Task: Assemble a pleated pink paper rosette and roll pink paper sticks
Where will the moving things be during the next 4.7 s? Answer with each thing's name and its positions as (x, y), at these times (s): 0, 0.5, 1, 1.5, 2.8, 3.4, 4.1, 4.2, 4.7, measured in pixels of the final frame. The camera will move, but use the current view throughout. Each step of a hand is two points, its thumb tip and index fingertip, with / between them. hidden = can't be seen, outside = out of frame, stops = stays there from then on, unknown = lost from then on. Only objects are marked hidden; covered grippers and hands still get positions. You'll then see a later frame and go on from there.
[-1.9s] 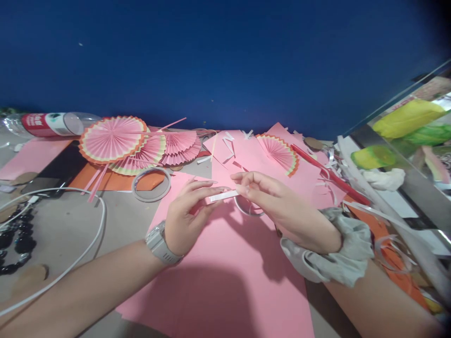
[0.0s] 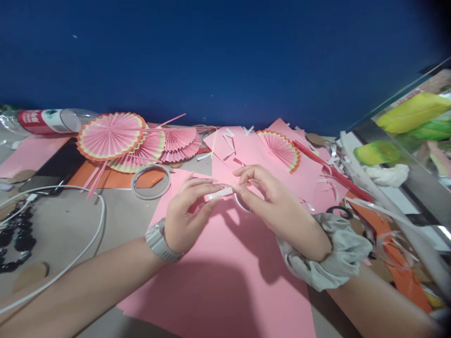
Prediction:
right hand: (237, 185)/(240, 188) (237, 186)/(242, 189) (236, 187)/(239, 190) (236, 189)/(239, 189) (230, 191)/(235, 188) (230, 192)/(234, 188) (230, 194)/(235, 186) (229, 195)/(235, 187) (242, 184)/(241, 184)

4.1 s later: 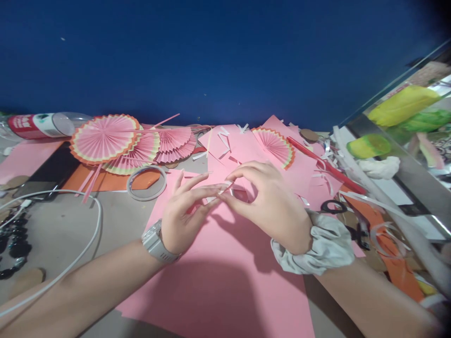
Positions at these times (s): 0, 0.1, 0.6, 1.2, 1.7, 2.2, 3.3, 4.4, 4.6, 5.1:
pleated pink paper fan with orange edge: (215, 195) (215, 195) (213, 191) (217, 197) (226, 199) (218, 197) (224, 190) (223, 185) stops
left hand: (214, 199)/(220, 195) (214, 199)/(220, 196) (211, 194)/(216, 186) (217, 200)/(221, 193) (218, 208)/(225, 201) (214, 200)/(222, 194) (213, 202)/(222, 197) (209, 196)/(215, 193) stops
right hand: (224, 192)/(229, 184) (223, 193)/(230, 185) (236, 182)/(235, 182) (226, 193)/(236, 184) (223, 198)/(236, 187) (236, 174)/(236, 185) (253, 171)/(241, 175) (231, 190)/(226, 175) (234, 190)/(229, 173) (237, 183)/(232, 179)

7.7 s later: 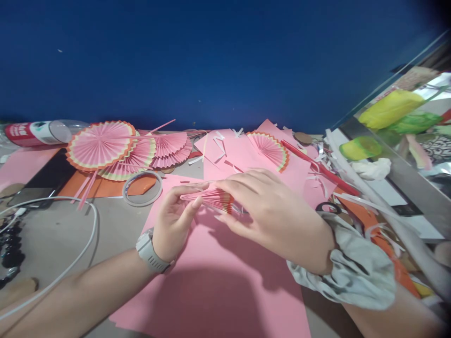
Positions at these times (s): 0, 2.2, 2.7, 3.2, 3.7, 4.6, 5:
pleated pink paper fan with orange edge: (211, 198) (193, 208) (214, 220) (228, 241) (225, 232) (221, 215) (212, 245)
right hand: (222, 213)/(215, 189) (231, 219)/(232, 202) (233, 219)/(226, 211) (235, 269)/(214, 213) (227, 237)/(229, 227) (220, 210)/(229, 214) (212, 216)/(222, 219)

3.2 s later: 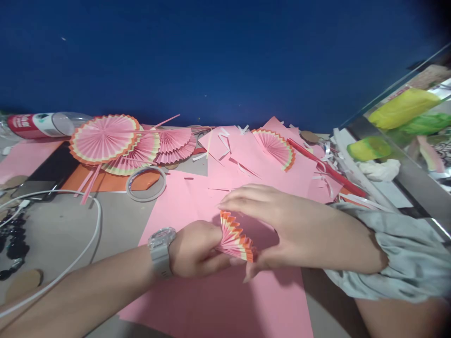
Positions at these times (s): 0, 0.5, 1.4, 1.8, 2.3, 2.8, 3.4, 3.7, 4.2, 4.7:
pleated pink paper fan with orange edge: (234, 238) (231, 229) (226, 213) (217, 242) (208, 243) (214, 242) (215, 240) (213, 249) (206, 237) (198, 205)
left hand: (238, 263)/(234, 262) (233, 238)/(227, 239) (230, 216)/(240, 234) (222, 204)/(237, 237) (226, 211)/(218, 239) (233, 221)/(246, 240) (229, 212)/(233, 242) (229, 217)/(235, 253) (220, 202)/(217, 233) (198, 184)/(202, 199)
right hand: (242, 267)/(220, 210) (234, 235)/(236, 224) (227, 207)/(235, 212) (218, 213)/(228, 216) (219, 214)/(225, 204) (208, 247)/(201, 203) (217, 231)/(212, 198) (227, 225)/(228, 214) (223, 211)/(231, 208) (208, 222)/(206, 224)

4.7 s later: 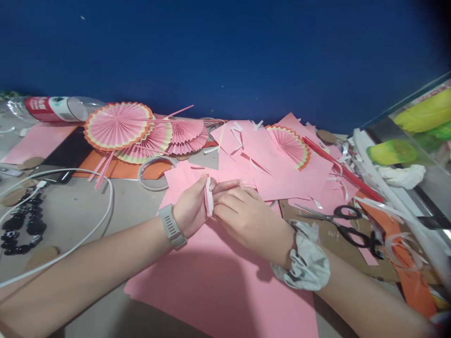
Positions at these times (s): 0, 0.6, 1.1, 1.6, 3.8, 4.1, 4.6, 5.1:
pleated pink paper fan with orange edge: (209, 197) (210, 199) (210, 198) (211, 199) (214, 208) stops
pleated pink paper fan with orange edge: (290, 146) (290, 146) (290, 146) (290, 146) (290, 146) (290, 146) (296, 149) (294, 165)
left hand: (210, 176)/(215, 191) (214, 178)/(216, 192) (212, 177)/(216, 192) (212, 178)/(218, 192) (221, 181)/(222, 201) (219, 179)/(220, 200) (222, 178)/(222, 202) (222, 178)/(222, 203)
right hand: (219, 215)/(216, 216) (217, 218)/(219, 217) (215, 220)/(219, 219) (219, 218)/(220, 220) (340, 153)/(336, 159) (296, 155)/(298, 151) (293, 162)/(301, 147) (285, 166)/(286, 149)

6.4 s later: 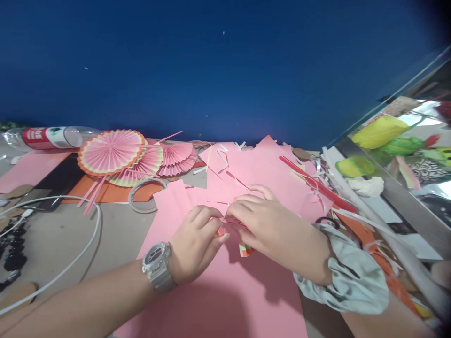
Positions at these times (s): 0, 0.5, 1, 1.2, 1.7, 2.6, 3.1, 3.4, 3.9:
pleated pink paper fan with orange edge: (243, 238) (252, 231) (259, 222) (252, 229) (240, 242) (241, 232) (242, 226) (239, 217) (233, 208)
right hand: (240, 223)/(237, 227) (243, 215)/(247, 223) (248, 208)/(257, 218) (245, 215)/(247, 223) (238, 226)/(236, 230) (244, 257)/(230, 216) (259, 235)/(263, 232) (255, 217)/(262, 221) (248, 208)/(247, 206)

